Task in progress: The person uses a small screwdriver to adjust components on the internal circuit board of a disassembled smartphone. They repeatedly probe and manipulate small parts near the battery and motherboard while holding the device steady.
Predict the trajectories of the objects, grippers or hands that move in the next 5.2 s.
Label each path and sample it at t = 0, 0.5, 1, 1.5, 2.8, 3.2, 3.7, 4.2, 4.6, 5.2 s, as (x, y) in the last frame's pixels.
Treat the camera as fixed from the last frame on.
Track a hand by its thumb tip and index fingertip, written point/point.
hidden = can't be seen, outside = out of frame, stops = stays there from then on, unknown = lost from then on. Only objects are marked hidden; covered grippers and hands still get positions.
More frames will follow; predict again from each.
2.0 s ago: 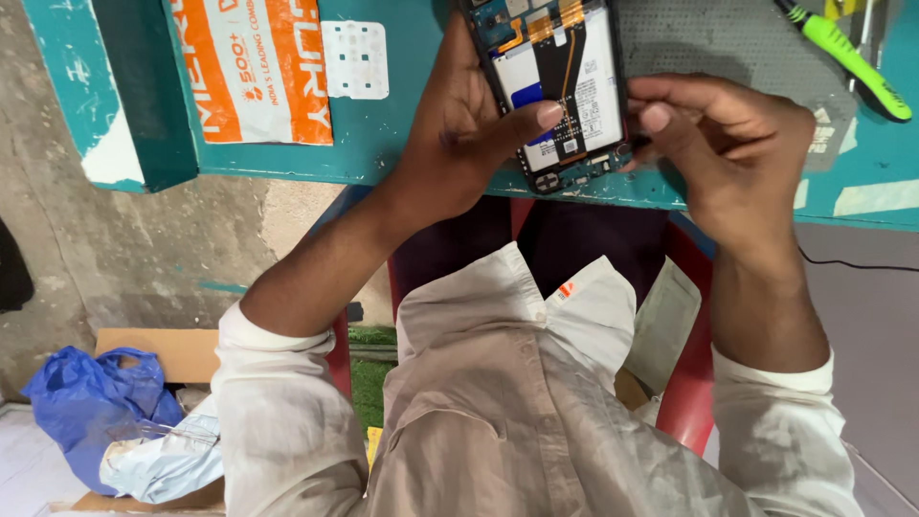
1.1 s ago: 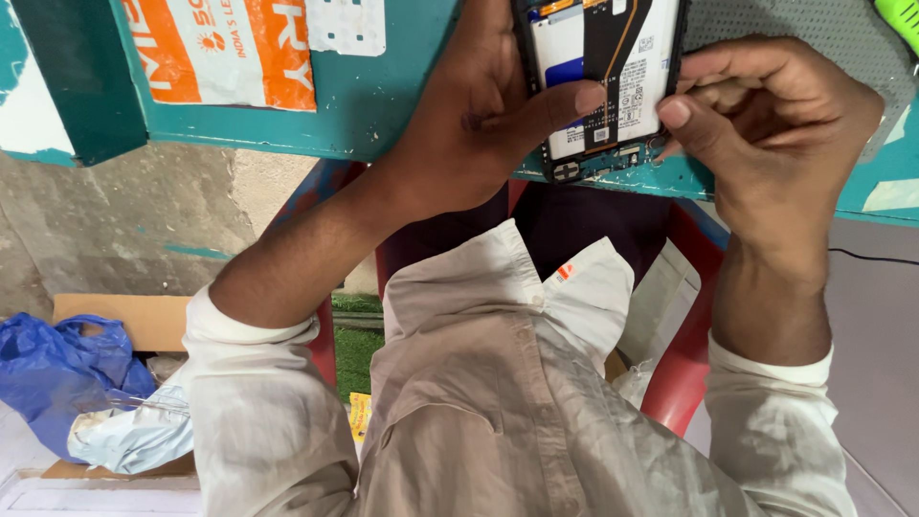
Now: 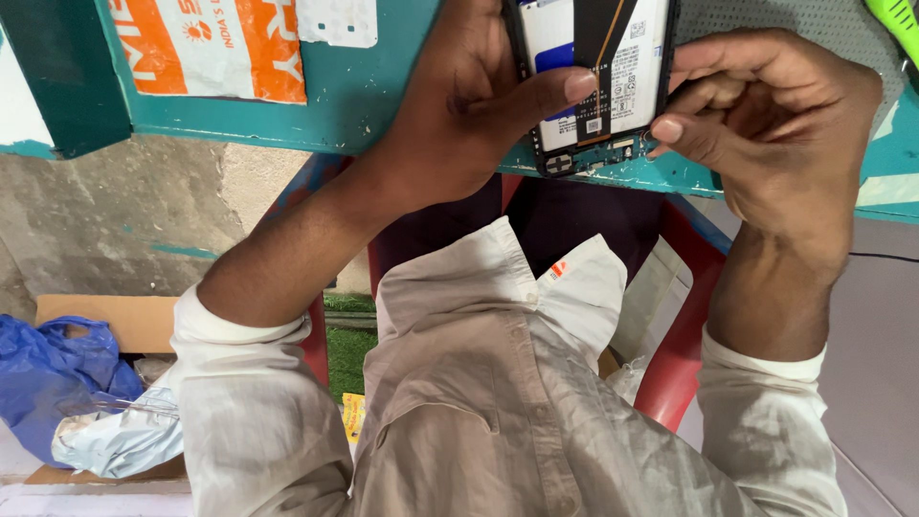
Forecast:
left hand: (582, 86)/outside (582, 86)/outside (585, 85)/outside (582, 87)/(579, 12) (583, 86)/(581, 24) (585, 83)/(580, 21) (583, 80)/(569, 50) (587, 76)/(570, 55) (585, 81)/(579, 37) (579, 89)/(564, 72)
right hand: (660, 109)/(680, 53) (667, 115)/(682, 53) (670, 88)/(687, 51) (663, 101)/(681, 53) (652, 111)/(684, 52) (649, 113)/(684, 49) (645, 112)/(681, 57) (632, 128)/(685, 50) (672, 115)/(692, 46) (654, 105)/(683, 52)

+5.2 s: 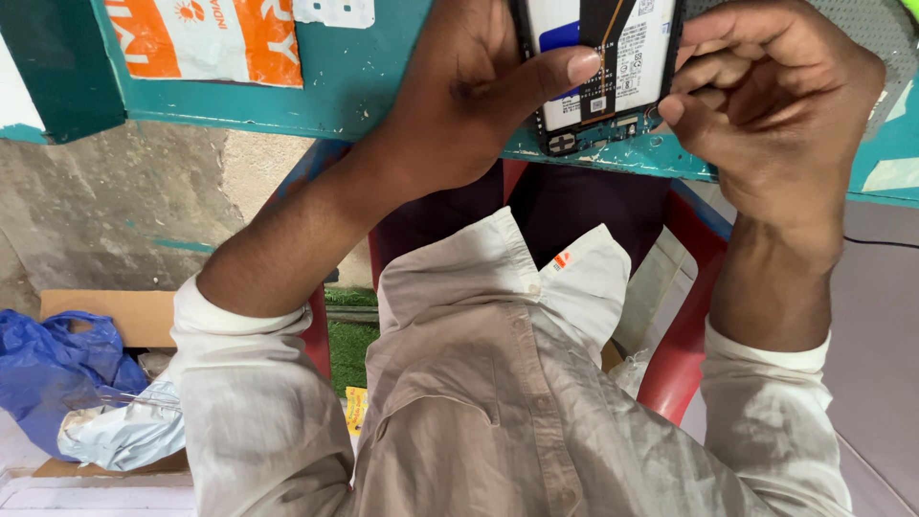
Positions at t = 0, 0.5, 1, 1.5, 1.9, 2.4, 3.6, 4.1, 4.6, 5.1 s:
left hand: (582, 69)/(567, 53) (586, 61)/(582, 23) (590, 83)/outside (593, 83)/outside (586, 84)/outside (588, 73)/(553, 57) (585, 61)/(527, 78) (588, 59)/(541, 67) (589, 59)/(542, 75) (585, 51)/(515, 111)
right hand: (659, 87)/(689, 30) (670, 71)/(692, 24) (690, 37)/(699, 56) (682, 64)/(700, 38) (667, 82)/(696, 38) (661, 100)/(691, 33) (660, 83)/(695, 22) (672, 68)/(688, 23) (682, 65)/(694, 19) (692, 62)/(696, 16)

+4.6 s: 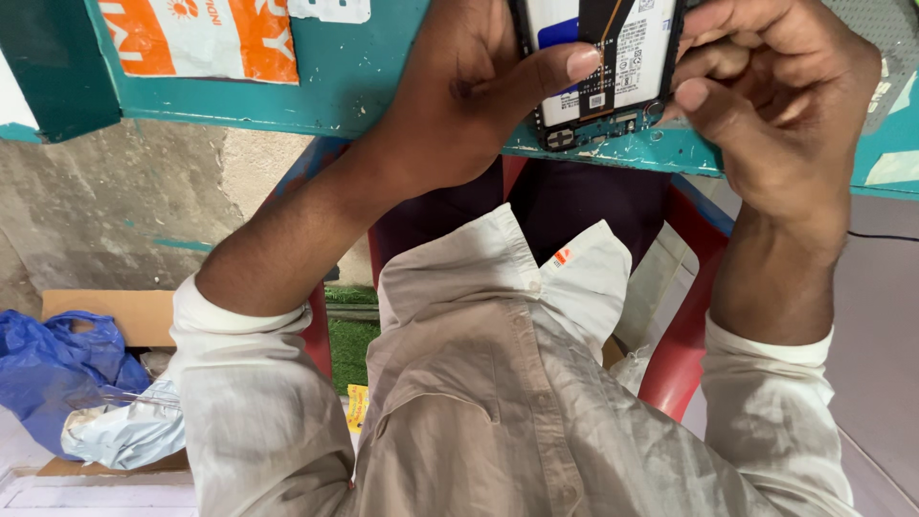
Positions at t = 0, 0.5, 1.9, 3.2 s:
disassembled smartphone: (599, 50) (596, 51) (572, 25) outside
left hand: (588, 64)/(541, 80) (584, 57)/(513, 116) (574, 62)/outside (575, 65)/outside
right hand: (681, 70)/(693, 25) (691, 67)/(694, 22) (883, 28)/outside outside

